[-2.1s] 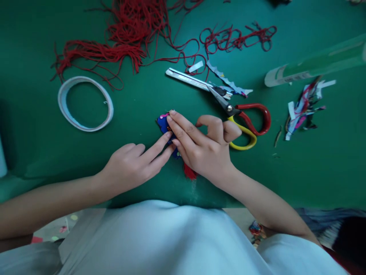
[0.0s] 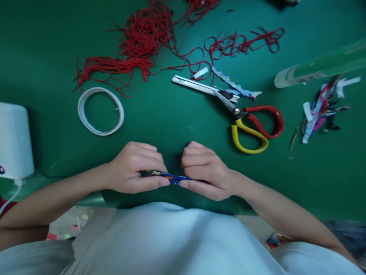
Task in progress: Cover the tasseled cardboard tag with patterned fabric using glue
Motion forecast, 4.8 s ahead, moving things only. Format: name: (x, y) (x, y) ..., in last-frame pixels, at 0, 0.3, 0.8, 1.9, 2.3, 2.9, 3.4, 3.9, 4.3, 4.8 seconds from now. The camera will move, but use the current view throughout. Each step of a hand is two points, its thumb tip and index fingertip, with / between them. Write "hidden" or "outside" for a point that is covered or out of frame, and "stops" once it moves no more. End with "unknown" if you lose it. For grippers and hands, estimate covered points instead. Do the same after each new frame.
blue fabric-covered tag with red tassel: (174, 179) (174, 176) (171, 170) (173, 165) (173, 167) (171, 170) (171, 169) (173, 168) stops
left hand: (171, 178)/(166, 179) (170, 173)/(163, 178) (170, 168)/(164, 174) (165, 159)/(161, 165) (170, 161)/(153, 171) (169, 161)/(155, 170) (168, 161)/(155, 171) (168, 161)/(155, 171) (167, 159)/(152, 170) (168, 158)/(151, 169)
right hand: (179, 182)/(194, 184) (177, 178)/(184, 178) (179, 170)/(173, 168) (180, 166)/(186, 153) (175, 171)/(176, 151) (173, 166)/(164, 158) (172, 163)/(170, 162) (175, 163)/(182, 160) (173, 163)/(174, 152) (176, 166)/(181, 154)

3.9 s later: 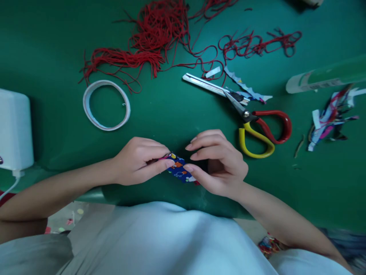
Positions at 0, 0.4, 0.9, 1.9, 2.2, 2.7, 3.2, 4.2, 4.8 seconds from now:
blue fabric-covered tag with red tassel: (179, 168) (178, 167) (178, 165) (177, 164) (175, 165) (179, 165) (172, 167) (174, 159) (171, 155)
left hand: (174, 161)/(159, 170) (173, 159)/(157, 169) (174, 158)/(156, 168) (173, 156)/(154, 166) (174, 157)/(154, 167) (174, 157)/(152, 166) (172, 153)/(151, 166) (172, 147)/(156, 159) (156, 134)/(165, 148)
right hand: (182, 164)/(190, 161) (179, 163)/(182, 152) (182, 166)/(191, 154) (182, 160)/(195, 161) (179, 160)/(191, 163) (189, 151)/(207, 154) (190, 156)/(196, 152) (184, 152)/(191, 151) (185, 156)/(195, 150)

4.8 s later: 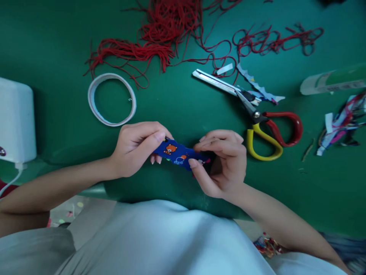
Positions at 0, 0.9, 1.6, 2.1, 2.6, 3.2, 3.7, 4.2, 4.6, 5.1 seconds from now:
blue fabric-covered tag with red tassel: (177, 154) (178, 151) (176, 150) (172, 152) (171, 151) (166, 156) (168, 161) (170, 160) (172, 158) (180, 144)
left hand: (163, 132)/(171, 147) (172, 147)/(176, 139) (170, 145)/(185, 145) (168, 143)/(181, 147) (166, 142)/(178, 145) (165, 146)/(175, 148) (165, 152)/(176, 157) (166, 149)/(177, 157) (170, 155)/(193, 148) (175, 144)/(177, 143)
right hand: (191, 156)/(203, 150) (201, 145)/(220, 146) (198, 157)/(206, 160) (202, 159)/(203, 168) unknown

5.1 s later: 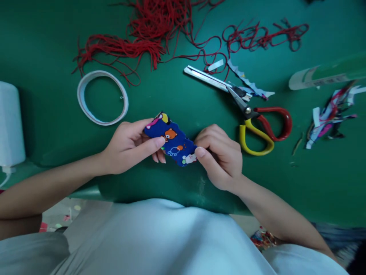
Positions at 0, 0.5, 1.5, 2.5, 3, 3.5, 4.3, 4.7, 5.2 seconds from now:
blue fabric-covered tag with red tassel: (173, 141) (175, 152) (170, 140) (167, 143) (166, 144) stops
scissors with red and yellow handles: (248, 112) (248, 112) (244, 130) hidden hidden (221, 144) (222, 142) stops
left hand: (167, 141)/(169, 140) (170, 152)/(166, 156) (180, 115)/(205, 127) (182, 128)/(199, 136) (180, 127)/(200, 135) (180, 125)/(202, 132) (180, 123)/(197, 134) (181, 122)/(198, 134) (179, 122)/(198, 130)
right hand: (196, 147)/(197, 158) (185, 151)/(189, 161) (245, 132)/(263, 128) unknown

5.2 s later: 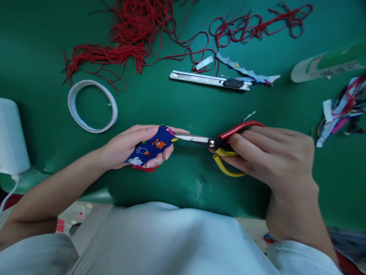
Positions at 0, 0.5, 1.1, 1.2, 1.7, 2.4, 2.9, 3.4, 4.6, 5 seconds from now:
blue fabric-covered tag with red tassel: (152, 147) (151, 145) (152, 146) (152, 145) (151, 145) (153, 145) (151, 146) (151, 146) (173, 164) (182, 167)
scissors with red and yellow handles: (213, 143) (211, 141) (212, 140) (212, 140) (212, 140) (235, 122) (223, 124) (220, 127) (221, 115) (221, 115)
left hand: (164, 127)/(187, 133) (161, 121)/(187, 131) (161, 121)/(188, 130) (162, 122)/(188, 130) (162, 121)/(186, 131) (160, 120)/(186, 131) (163, 130)/(185, 127) (164, 130)/(181, 116) (181, 166)/(178, 170) (177, 166)/(178, 183)
right hand: (220, 144)/(233, 146) (216, 143)/(231, 144) (226, 138)/(230, 142) (229, 136)/(231, 142) (232, 138)/(234, 147) (230, 133)/(248, 128) (229, 135)/(239, 129) (226, 135)/(238, 127) (187, 160)/(193, 170) (198, 165)/(203, 169)

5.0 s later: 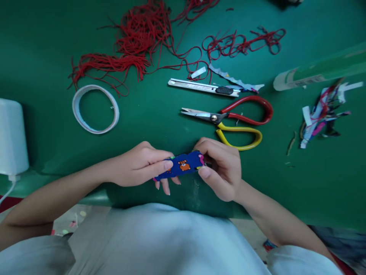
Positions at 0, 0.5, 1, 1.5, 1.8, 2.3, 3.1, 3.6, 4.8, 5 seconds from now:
blue fabric-covered tag with red tassel: (180, 165) (181, 163) (182, 168) (183, 171) (189, 163) (191, 161) (186, 161) (179, 156) stops
green glue bottle: (321, 68) (321, 68) (321, 68) (321, 68) (321, 68) (321, 68) (321, 68) (321, 68) (346, 69) (349, 69)
left hand: (175, 164)/(176, 181) (177, 164)/(177, 178) (176, 168)/(173, 174) (176, 164)/(169, 170) (174, 156)/(161, 167) (169, 147)/(163, 148) (171, 153)/(161, 160) (167, 142)/(182, 115) (168, 151)/(178, 137) (169, 151)/(176, 143)
right hand: (194, 163)/(199, 167) (196, 152)/(205, 167) (187, 162)/(194, 172) (185, 169)/(200, 181) (193, 159)/(206, 175) (197, 158)/(207, 172) (189, 160)/(196, 171) (183, 160)/(189, 166) unknown

